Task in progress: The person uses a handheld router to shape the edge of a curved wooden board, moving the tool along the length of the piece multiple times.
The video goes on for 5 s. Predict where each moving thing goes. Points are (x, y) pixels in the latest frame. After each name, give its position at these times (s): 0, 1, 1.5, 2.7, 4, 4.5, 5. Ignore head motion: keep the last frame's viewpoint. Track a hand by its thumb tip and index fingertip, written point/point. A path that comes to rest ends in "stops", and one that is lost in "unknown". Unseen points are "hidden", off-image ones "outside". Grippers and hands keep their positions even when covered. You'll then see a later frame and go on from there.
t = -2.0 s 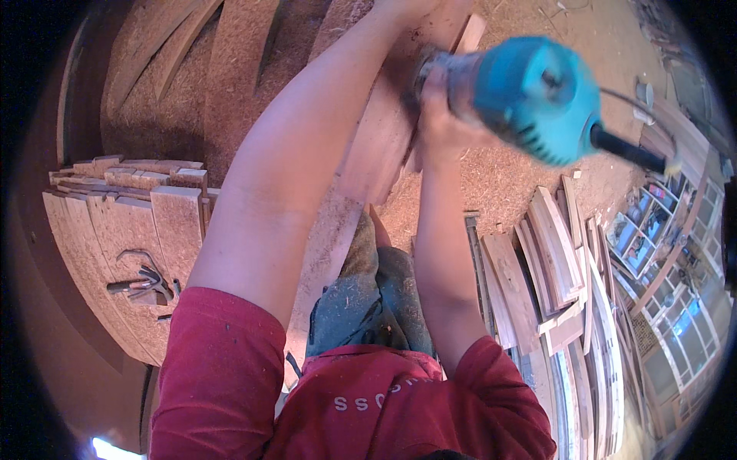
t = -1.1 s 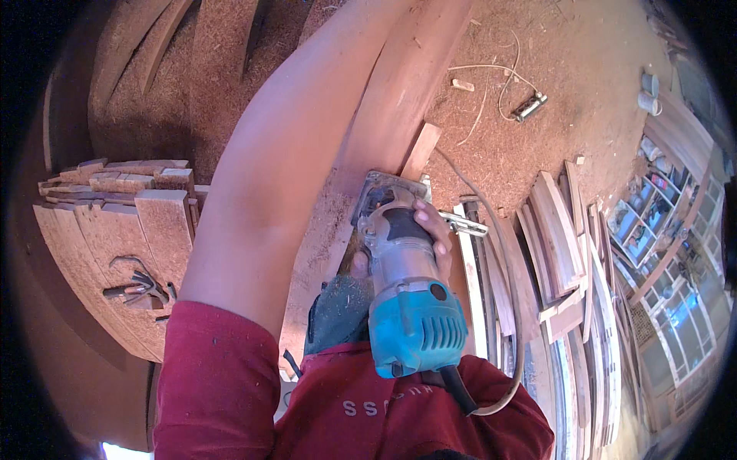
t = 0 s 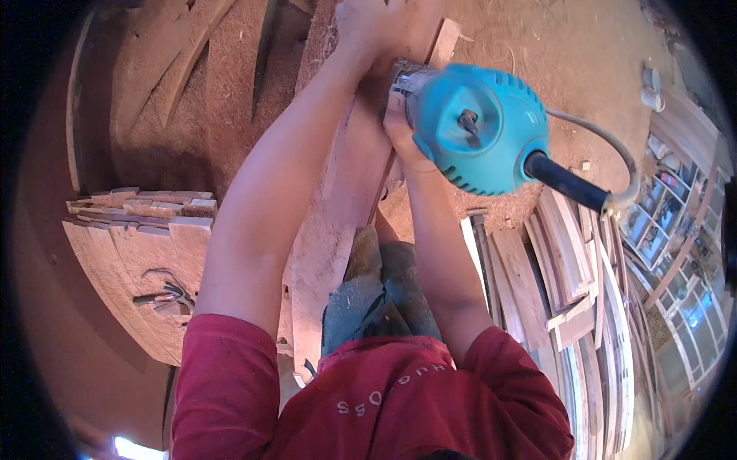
teal handheld router: (461, 121) (458, 1) outside outside outside hidden hidden
curved wooden board: (386, 75) (384, 54) (385, 53) (407, 22) outside outside outside
right hand: (384, 89)/(408, 78) (395, 6)/outside outside outside unknown

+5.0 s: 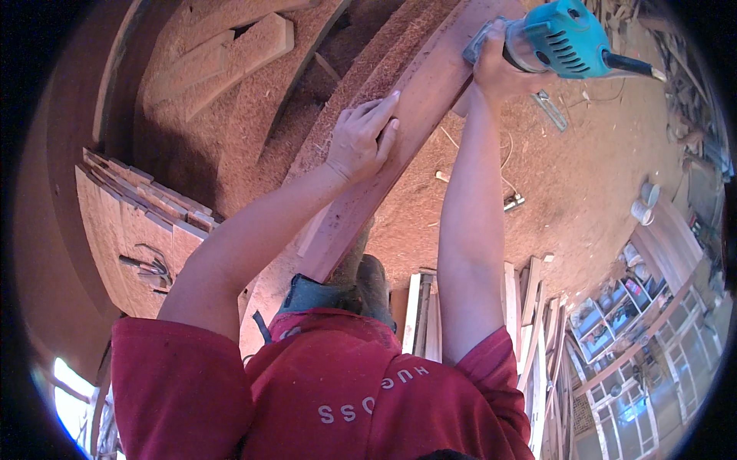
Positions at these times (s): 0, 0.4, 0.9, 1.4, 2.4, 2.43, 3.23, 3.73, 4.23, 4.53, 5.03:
teal handheld router: (539, 43) (547, 38) (550, 30) (557, 21) (563, 5) (565, 5) outside outside (583, 36) (584, 56) (489, 264)
curved wooden board: (407, 117) (409, 119) (409, 120) (410, 119) (408, 116) (408, 116) (406, 116) (408, 116) (411, 114) (407, 112) (388, 110)
left hand: (395, 124)/(396, 95) (396, 124)/(397, 95) (396, 123)/(397, 92) (396, 122)/(396, 91) (394, 123)/(395, 90) (394, 123)/(395, 89) (393, 123)/(393, 91) (392, 124)/(392, 92) (389, 121)/(391, 89) (390, 124)/(389, 91) (395, 153)/(385, 89)
right hand: (490, 22)/(561, 44) (497, 20)/(569, 40) (506, 10)/(565, 33) (511, 0)/(567, 21) outside/(583, 17) outside/(583, 17) outside/(588, 9) outside/(591, 6) outside (595, 66)/(594, 63) (500, 263)/(495, 253)

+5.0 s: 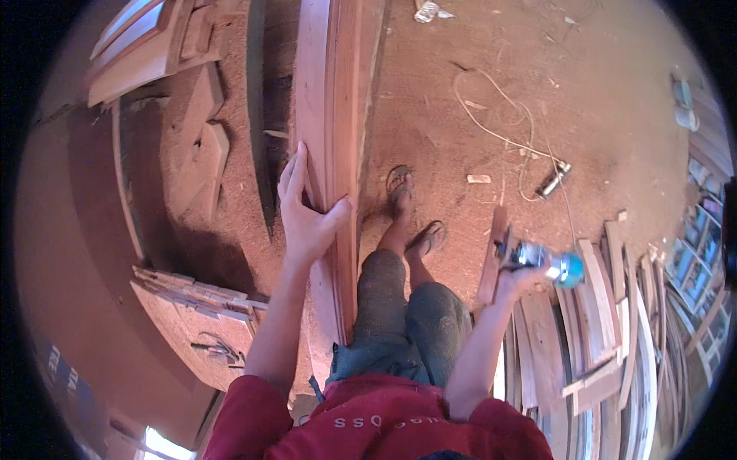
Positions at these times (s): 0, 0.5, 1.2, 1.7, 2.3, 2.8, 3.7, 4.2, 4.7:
teal handheld router: (539, 262) (530, 285) (528, 294) (525, 288) (522, 294) (507, 308) (489, 322) (488, 316) (492, 324)
curved wooden board: (317, 161) (313, 183) (329, 177) (329, 181) (352, 253) (354, 293) (260, 272) (283, 253) (322, 278)
left hand: (348, 198)/(302, 144) (323, 185)/(291, 135) (353, 164)/(313, 132) (350, 159)/(310, 131) (375, 270)/(339, 207) (353, 335)/(337, 271) (182, 280)/(196, 241) (276, 278)/(274, 256) (341, 268)/(324, 260)
right hand: (550, 256)/(542, 247) (545, 283)/(537, 270) (543, 294)/(532, 280) (541, 287)/(529, 274) (535, 292)/(524, 279) (523, 308)/(513, 293) (506, 321)/(495, 310) (502, 314)/(489, 303) (503, 322)/(492, 311)

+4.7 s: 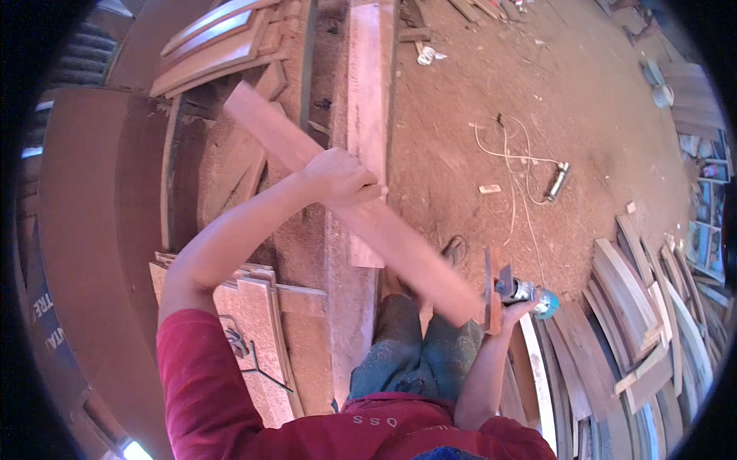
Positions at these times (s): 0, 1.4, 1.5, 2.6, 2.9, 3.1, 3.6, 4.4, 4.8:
teal handheld router: (524, 294) (526, 285) (527, 282) (422, 245) (388, 250) (397, 248) (407, 271) (403, 163) (395, 124)
curved wooden board: (355, 207) (362, 158) (361, 157) (373, 183) (381, 187) (382, 181) (381, 175) (377, 186) (376, 184)
left hand: (373, 190)/(357, 191) (374, 203)/(333, 171) (376, 205)/(335, 181) (360, 125)/(355, 107) (369, 127)/(363, 108) (367, 126)/(359, 107) (365, 126)/(361, 110) (357, 125)/(363, 109) (357, 126)/(362, 111)
right hand: (534, 289)/(521, 281) (538, 280)/(527, 273) (541, 277)/(528, 270) (393, 251)/(425, 234) (354, 252)/(392, 234) (358, 255)/(399, 233) (366, 258)/(413, 235) (365, 163)/(404, 147) (360, 132)/(396, 107)

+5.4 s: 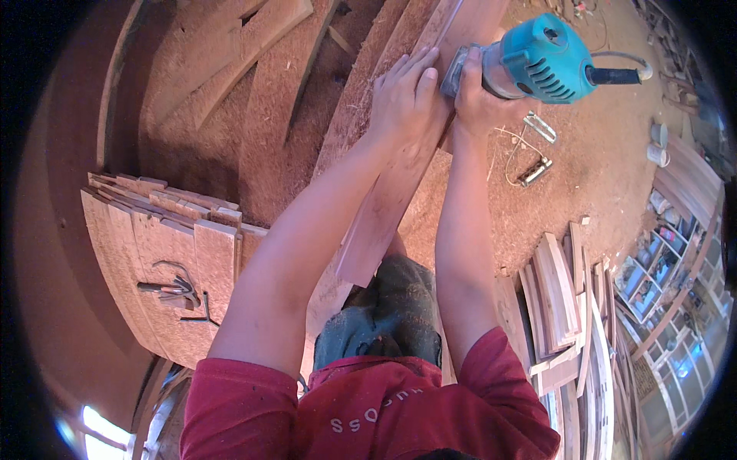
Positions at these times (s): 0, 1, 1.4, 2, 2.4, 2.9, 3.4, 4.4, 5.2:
teal handheld router: (521, 66) outside outside outside outside (398, 285) (418, 251) (517, 65) outside
curved wooden board: (420, 132) (426, 109) (431, 101) (431, 110) (431, 115) (415, 141) (408, 144) (416, 138) (417, 126)
left hand: (431, 73)/(434, 51) (428, 86)/(428, 58) (429, 88)/(427, 60) unknown
right hand: (463, 50)/(527, 57) outside outside outside outside (362, 242)/(408, 223) (372, 219)/(410, 208) (458, 54)/(529, 62) outside

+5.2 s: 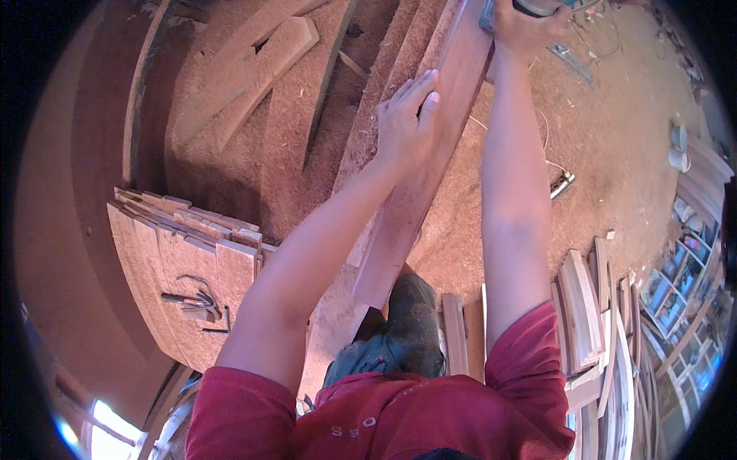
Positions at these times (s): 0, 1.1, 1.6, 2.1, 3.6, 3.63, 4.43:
teal handheld router: (530, 7) (393, 335) (459, 240) (383, 356) (409, 318) (410, 313) (464, 209)
curved wooden board: (428, 149) (418, 182) (415, 177) (421, 195) (413, 195) (416, 191) (418, 166)
left hand: (434, 97)/(433, 75) (445, 84)/(441, 62) (445, 86)/(441, 65) (446, 85)/(445, 62) (448, 85)/(445, 60) (447, 82)/(443, 58) (431, 87)/(436, 72)
right hand: outside (380, 293)/(405, 280) (403, 228)/(430, 211) (381, 303)/(395, 294) (393, 293)/(403, 289) (395, 290)/(405, 286) (419, 181)/(428, 179)

